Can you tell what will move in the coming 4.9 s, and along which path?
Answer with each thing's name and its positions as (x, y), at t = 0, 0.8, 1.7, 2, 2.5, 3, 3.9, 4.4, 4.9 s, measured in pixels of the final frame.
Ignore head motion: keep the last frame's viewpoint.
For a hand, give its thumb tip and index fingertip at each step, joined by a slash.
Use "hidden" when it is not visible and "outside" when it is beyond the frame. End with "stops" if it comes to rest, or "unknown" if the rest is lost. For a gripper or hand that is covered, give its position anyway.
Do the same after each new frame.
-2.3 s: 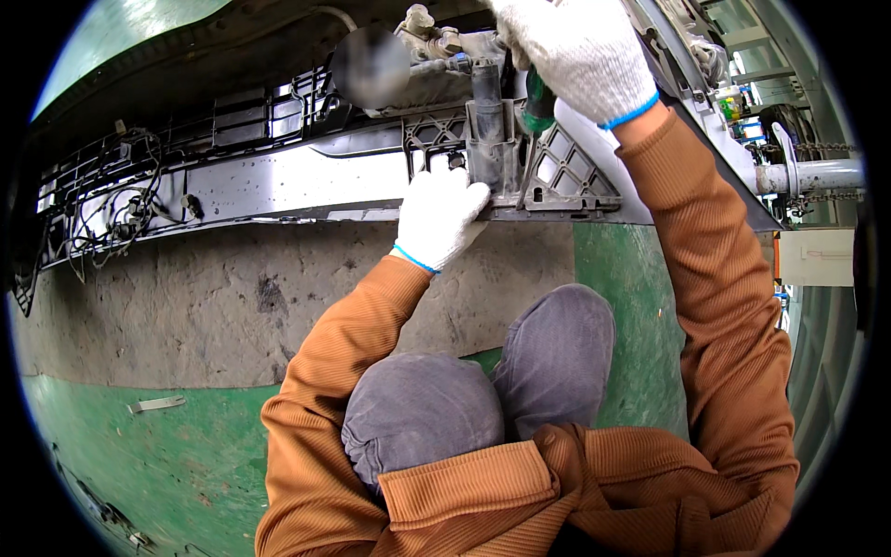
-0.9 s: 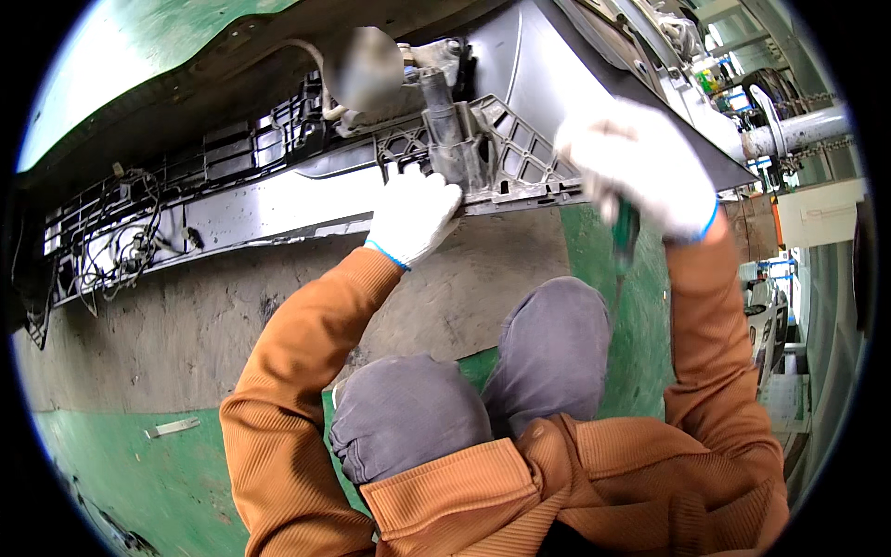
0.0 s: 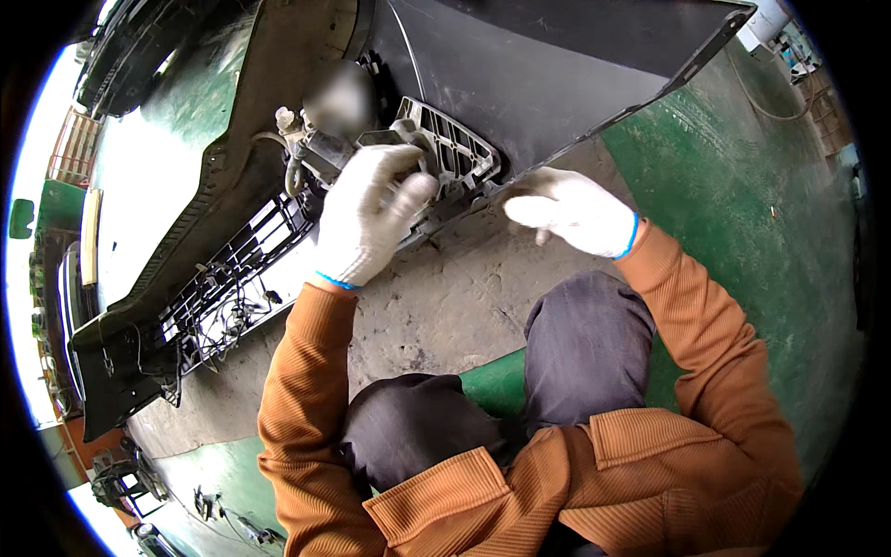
dark car bumper with bracket and wiring: (313, 209) (311, 225) (319, 234) (327, 243) (327, 252) (320, 242) (325, 209) (312, 214) (270, 214)
left hand: (427, 186)/(413, 153) (470, 208)/(453, 191) (437, 223)/(407, 212) (430, 219)/(402, 213) (428, 219)/(398, 214) (433, 224)/(407, 215) (456, 225)/(429, 215) (439, 244)/(407, 220) (396, 173)/(416, 216)
right hand: (523, 202)/(501, 195) (493, 185)/(469, 155) (454, 170)/(465, 201) (449, 171)/(452, 192) (474, 174)/(459, 175) (443, 174)/(457, 213) (618, 265)/(621, 254) (620, 280)/(620, 278) (583, 274)/(538, 216)

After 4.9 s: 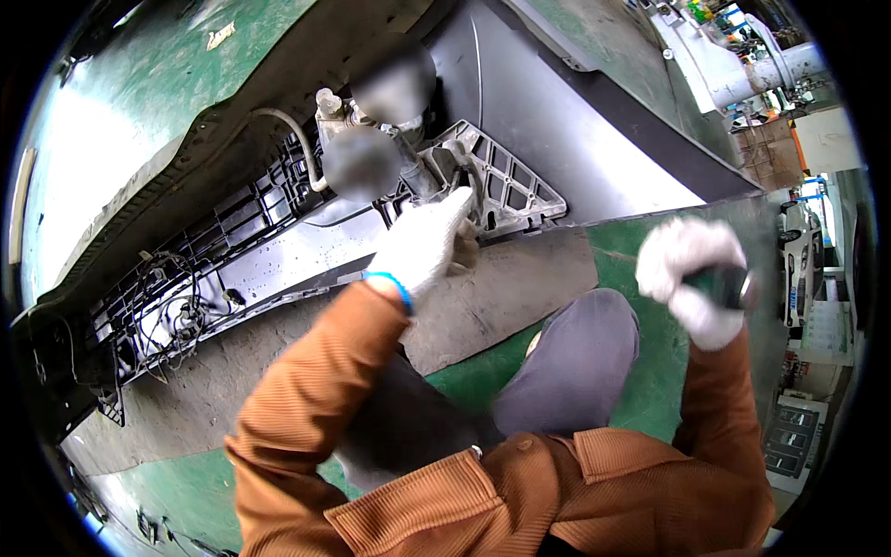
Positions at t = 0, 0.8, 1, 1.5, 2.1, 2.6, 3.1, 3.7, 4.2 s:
green-handled screwdriver: (696, 278) (520, 103) (501, 99) (558, 125) (557, 155) (546, 146) (505, 102) (531, 122) (516, 124)
dark car bumper with bracket and wiring: (331, 209) (347, 200) (335, 202) (354, 209) (351, 207) (347, 217) (351, 217) (346, 205) (346, 210)
left hand: (462, 191)/(473, 233) (482, 212)/(501, 207) (474, 212)/(493, 208) (482, 228)/(496, 228) (485, 251)/(494, 247) (488, 260)/(496, 258) (491, 241)/(498, 236) (482, 226)/(499, 226) (490, 219)/(510, 222)
right hand: (667, 297)/(674, 273) (489, 57)/(484, 63) (469, 65)/(476, 73) (544, 78)/(547, 84) (603, 122)/(586, 112) (577, 118)/(565, 108) (480, 99)/(486, 93) (529, 64)/(523, 74) (497, 58)/(500, 71)

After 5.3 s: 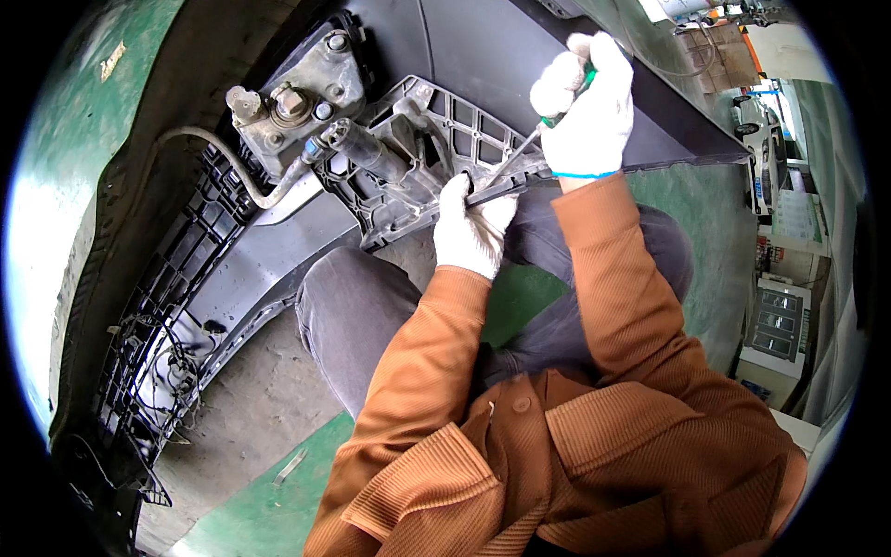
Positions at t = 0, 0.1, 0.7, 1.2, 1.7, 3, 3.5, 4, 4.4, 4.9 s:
green-handled screwdriver: (554, 114) (545, 107) (549, 107) (543, 102) (765, 199) hidden (512, 242) (512, 257) (510, 165) (513, 140)
dark car bumper with bracket and wiring: (299, 209) (297, 209) (300, 206) (295, 207) (293, 200) (317, 191) (287, 206) (276, 202) (258, 225) (260, 221)
left hand: (460, 174)/(478, 172) (458, 177)/(475, 176) (457, 176)/(477, 173) (453, 174)/(474, 168) (437, 162)/(453, 156) (466, 151)/(480, 157) (438, 162)/(481, 168) (339, 197)/(371, 191) (321, 237)/(339, 250) (324, 213)/(344, 203)
right hand: (593, 37)/(578, 51) (572, 30)/(562, 53) (578, 36)/(561, 49) (559, 20)/(581, 19) (766, 158)/(747, 130) (472, 149)/(482, 184) (482, 166)/(472, 179) (495, 279)/(499, 278) (505, 181)/(490, 195) (493, 164)/(500, 108)

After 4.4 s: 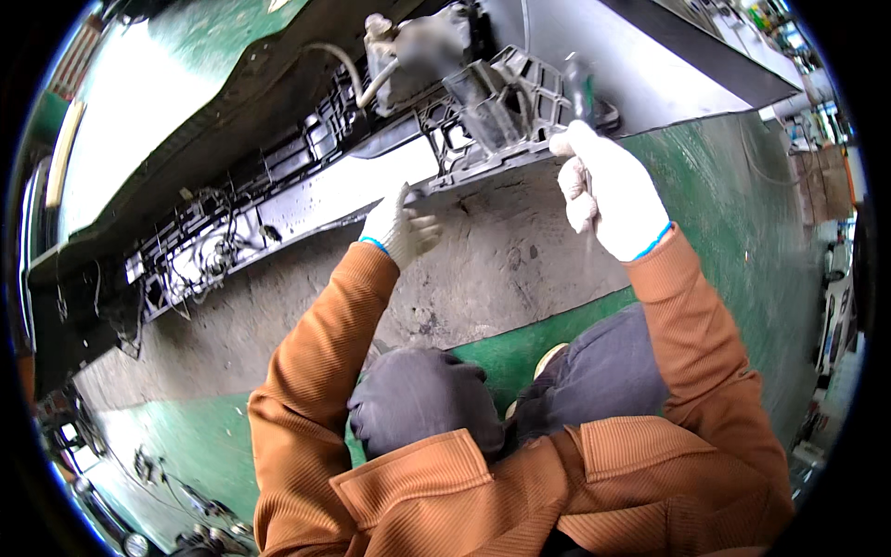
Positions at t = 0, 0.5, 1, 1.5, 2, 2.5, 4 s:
green-handled screwdriver: (582, 118) (590, 112) (519, 130) (605, 95) (516, 147) (580, 107) (577, 246)
dark car bumper with bracket and wiring: (355, 153) (358, 153) (354, 149) (355, 148) (361, 145) (358, 147) (356, 133)
left hand: (404, 182)/(417, 215) (415, 168)/(438, 176) (420, 171)/(442, 172) (426, 172)/(444, 172) (430, 171)/(450, 171) (426, 173)/(447, 171) (419, 189)/(435, 214)
right hand: (575, 131)/(561, 149) (568, 118)/(586, 87) (520, 147)/(518, 122) (591, 116)/(617, 83) (505, 174)/(537, 140) (569, 121)/(602, 93) (599, 259)/(595, 251)

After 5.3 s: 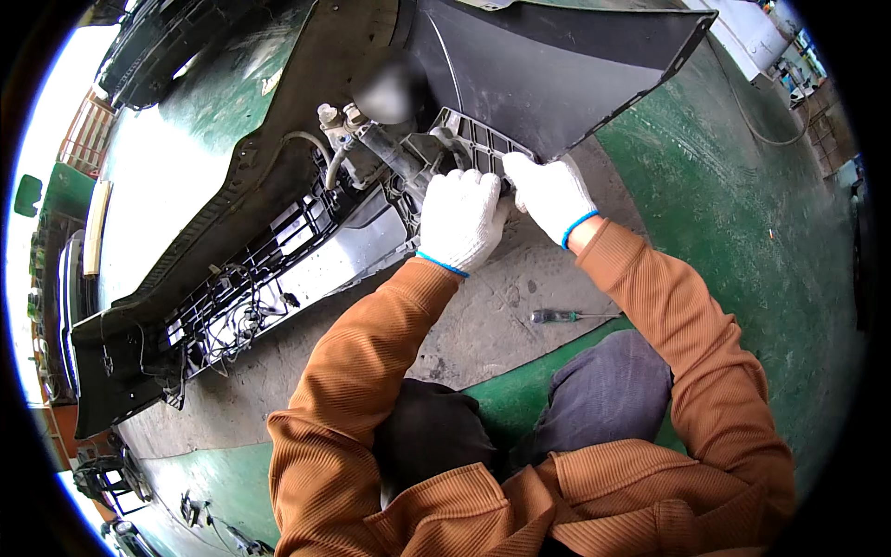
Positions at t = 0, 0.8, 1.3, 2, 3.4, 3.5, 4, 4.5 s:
dark car bumper with bracket and wiring: (348, 209) (342, 228) (362, 231) (350, 222) (357, 219) (359, 218) (371, 205) (358, 215)
left hand: (505, 202)/(489, 193) (392, 193)/(388, 192) (400, 173)/(400, 178) (398, 165)/(393, 166) (399, 190)/(395, 172) (404, 194)/(397, 174) (401, 189)/(399, 175) (402, 197)/(394, 179)
right hand: (507, 159)/(518, 191) (540, 150)/(545, 178) (549, 144)/(551, 155) (548, 79)/(534, 78) (563, 127)/(571, 129) (567, 153)/(558, 134) (465, 170)/(471, 157) (462, 167)/(466, 155)

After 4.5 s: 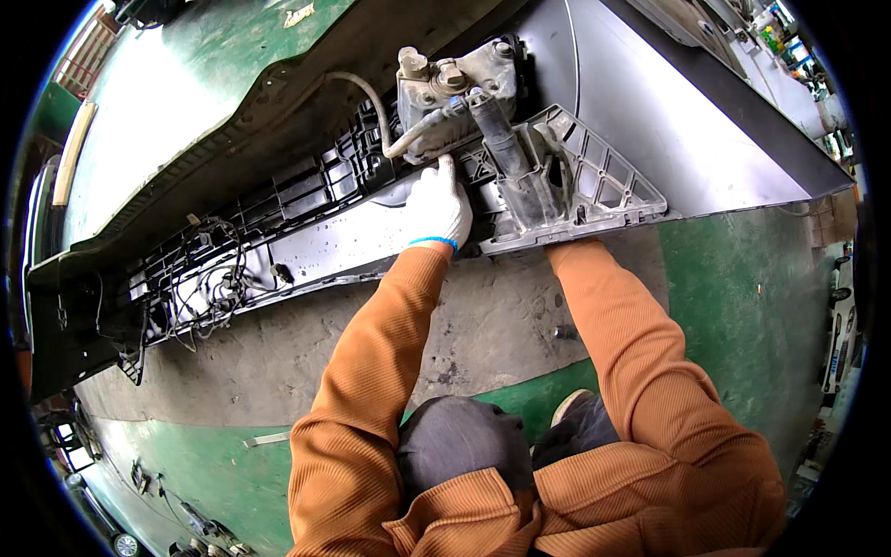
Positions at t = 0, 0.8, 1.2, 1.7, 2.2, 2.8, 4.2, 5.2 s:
dark car bumper with bracket and wiring: (383, 188) (400, 177) (397, 183) (399, 186) (425, 184) (461, 155) (450, 64) (433, 96)
left hand: (455, 183)/(448, 160) (493, 179)/(484, 147) (482, 175)/(479, 162) (482, 183)/(470, 149) (536, 222)/(522, 205) (559, 219)/(555, 209) (499, 175)/(465, 129) (482, 161)/(461, 172)
right hand: (533, 170)/(532, 156) (543, 165)/(535, 151) (545, 164)/(535, 152) (547, 164)/(534, 152) (566, 157)/(538, 142) (571, 139)/(540, 121) (471, 163)/(433, 130) (480, 165)/(453, 138)

